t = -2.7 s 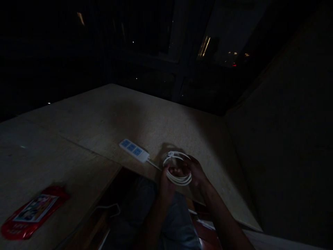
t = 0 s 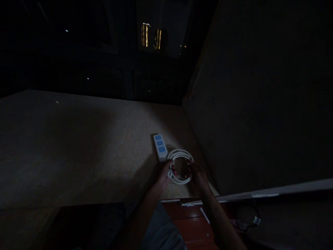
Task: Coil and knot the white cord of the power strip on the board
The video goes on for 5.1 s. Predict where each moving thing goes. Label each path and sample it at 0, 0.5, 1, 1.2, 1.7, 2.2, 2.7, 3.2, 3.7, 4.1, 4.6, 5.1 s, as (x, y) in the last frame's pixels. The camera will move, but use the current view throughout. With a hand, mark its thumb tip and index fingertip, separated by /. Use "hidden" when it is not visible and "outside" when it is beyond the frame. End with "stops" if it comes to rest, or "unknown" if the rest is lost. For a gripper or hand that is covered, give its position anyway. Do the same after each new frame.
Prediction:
white power strip with cord: (161, 147) (177, 146) (178, 145) (178, 143) (179, 145) (179, 144) (179, 150) stops
left hand: (174, 159)/(172, 163) (187, 160)/(186, 162) (187, 159)/(175, 161) (188, 157)/(183, 149) (191, 166)/(191, 157) (186, 163)/(188, 155) (132, 161)/(138, 160) (132, 164)/(138, 163) (134, 162)/(136, 163) (134, 162)/(132, 164) (126, 159)/(125, 162) (128, 160)/(128, 166)
right hand: (190, 161)/(189, 168) (203, 165)/(200, 169) unknown

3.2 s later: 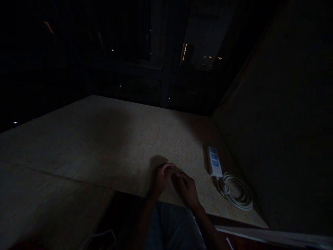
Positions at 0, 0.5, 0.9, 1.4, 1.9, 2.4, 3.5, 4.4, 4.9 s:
white power strip with cord: (214, 162) (214, 162) (214, 162) (214, 162) (214, 162) (214, 162) (169, 151) (131, 152) (104, 150)
left hand: (171, 167)/(174, 166) (172, 165)/(172, 166) (172, 165)/(169, 166) (169, 160)/(165, 164) (169, 162)/(167, 167) (166, 164)/(168, 160) (161, 168)/(161, 163) (125, 166)/(123, 164) (101, 164)/(96, 164)
right hand: (177, 175)/(175, 183) (179, 173)/(174, 179) (179, 173)/(176, 180) (179, 172)/(175, 178) (179, 173)/(174, 179) (204, 186)/(198, 189) (166, 184)/(165, 177) (196, 159)/(192, 160) (216, 152)/(212, 152)

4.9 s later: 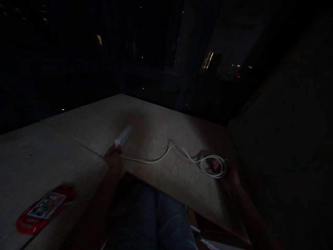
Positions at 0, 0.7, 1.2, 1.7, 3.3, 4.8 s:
white power strip with cord: (123, 136) (120, 131) (133, 133) (136, 135) stops
left hand: (119, 147)/(116, 146) (117, 137)/(116, 135) (132, 142)/(135, 138) (138, 147)/(141, 143) (184, 163)/(179, 164) (171, 151)/(171, 149)
right hand: (223, 160)/(218, 159) (241, 159)/(237, 158) (240, 143)/(229, 142) (239, 142)/(225, 145) (213, 163)/(207, 153) unknown

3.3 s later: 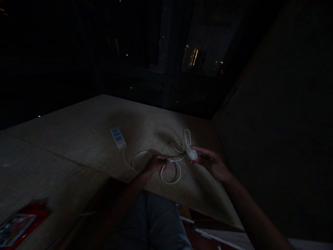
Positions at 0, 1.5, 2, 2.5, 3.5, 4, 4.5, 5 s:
left hand: (171, 161)/(167, 162) (158, 150)/(158, 148) (163, 152)/(161, 149) (159, 148)/(159, 149) (158, 151)/(157, 151) (158, 155)/(156, 154) (154, 151)/(153, 151) (151, 149)/(150, 150)

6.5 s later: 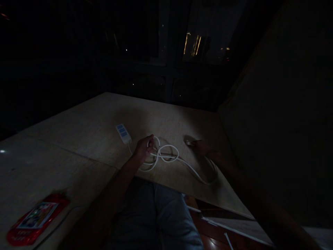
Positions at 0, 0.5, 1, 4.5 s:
left hand: (154, 135)/(151, 141) (136, 136)/(137, 136) (167, 158)/(170, 150) (160, 151)/(157, 148)
right hand: (190, 146)/(192, 146) (240, 117)/(241, 123) (191, 142)/(198, 140) (171, 152)/(172, 149)

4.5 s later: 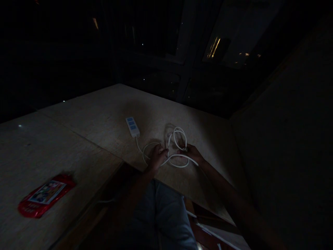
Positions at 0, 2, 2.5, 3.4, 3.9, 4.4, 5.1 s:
left hand: (168, 150)/(165, 146) (160, 146)/(164, 152) (112, 145)/(117, 141) (171, 178)/(174, 170) (175, 172)/(178, 159) (165, 160)/(163, 158) (161, 159)/(164, 158)
right hand: (178, 152)/(179, 149) (182, 147)/(181, 149) (194, 143)/(193, 144) (175, 185)/(174, 160) (202, 189)/(197, 180) (246, 197)/(225, 182) (187, 206)/(183, 184)

